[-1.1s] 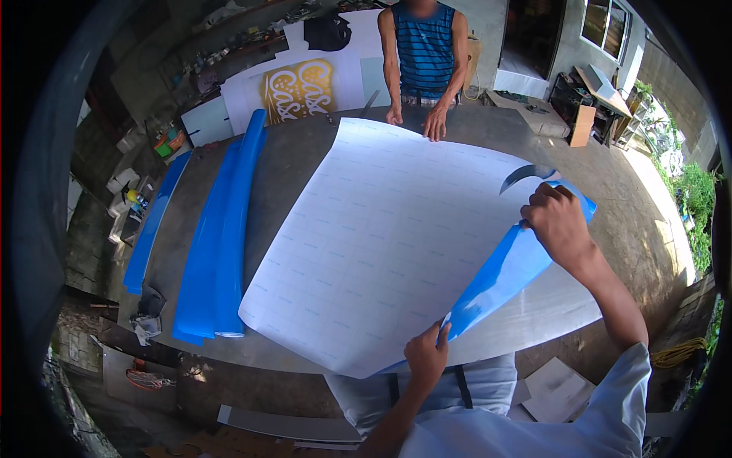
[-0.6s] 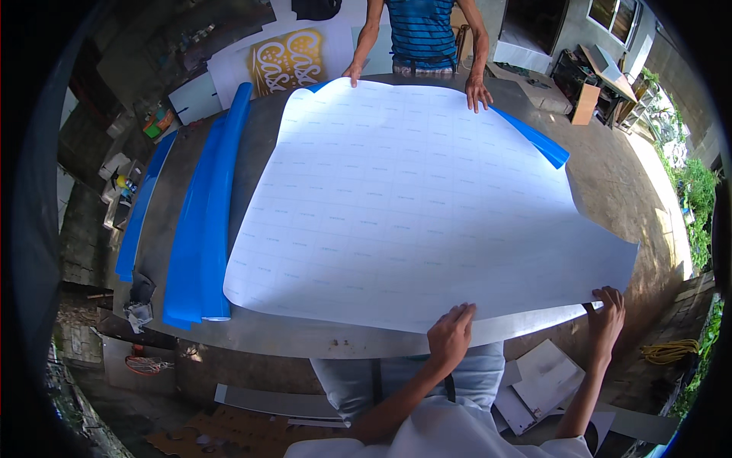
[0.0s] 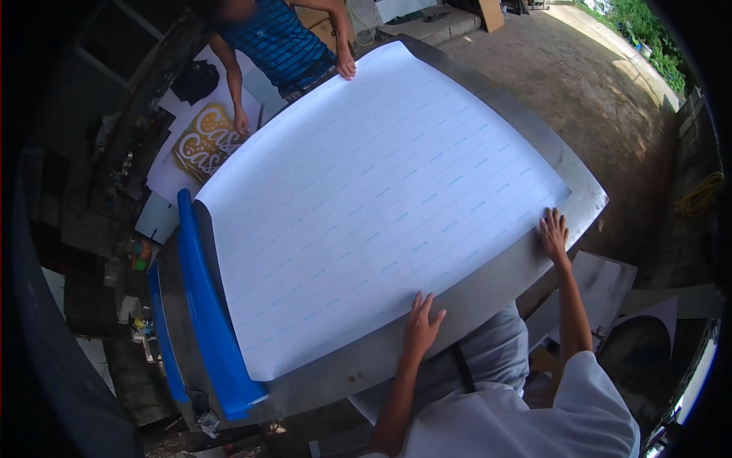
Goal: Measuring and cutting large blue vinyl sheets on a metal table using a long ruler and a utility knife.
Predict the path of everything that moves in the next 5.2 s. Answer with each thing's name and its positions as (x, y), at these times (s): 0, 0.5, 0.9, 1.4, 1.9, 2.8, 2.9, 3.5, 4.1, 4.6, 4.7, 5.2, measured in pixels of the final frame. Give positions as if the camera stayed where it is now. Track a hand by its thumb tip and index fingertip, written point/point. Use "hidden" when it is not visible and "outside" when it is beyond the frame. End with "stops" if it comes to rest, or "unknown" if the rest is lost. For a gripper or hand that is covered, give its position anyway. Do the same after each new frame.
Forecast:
large blue vinyl sheet with white backing: (372, 206) (381, 201) (379, 197) (360, 199) (356, 207) (367, 210) (365, 211) (368, 211) (372, 211) (375, 210) stops
left hand: (444, 311)/(430, 294) (367, 339)/(333, 328) (331, 340)/(314, 346) (319, 350)/(300, 358) (321, 354)/(303, 361) unknown
right hand: (539, 223)/(545, 211) (524, 206)/(550, 199) (529, 211)/(553, 203) stops

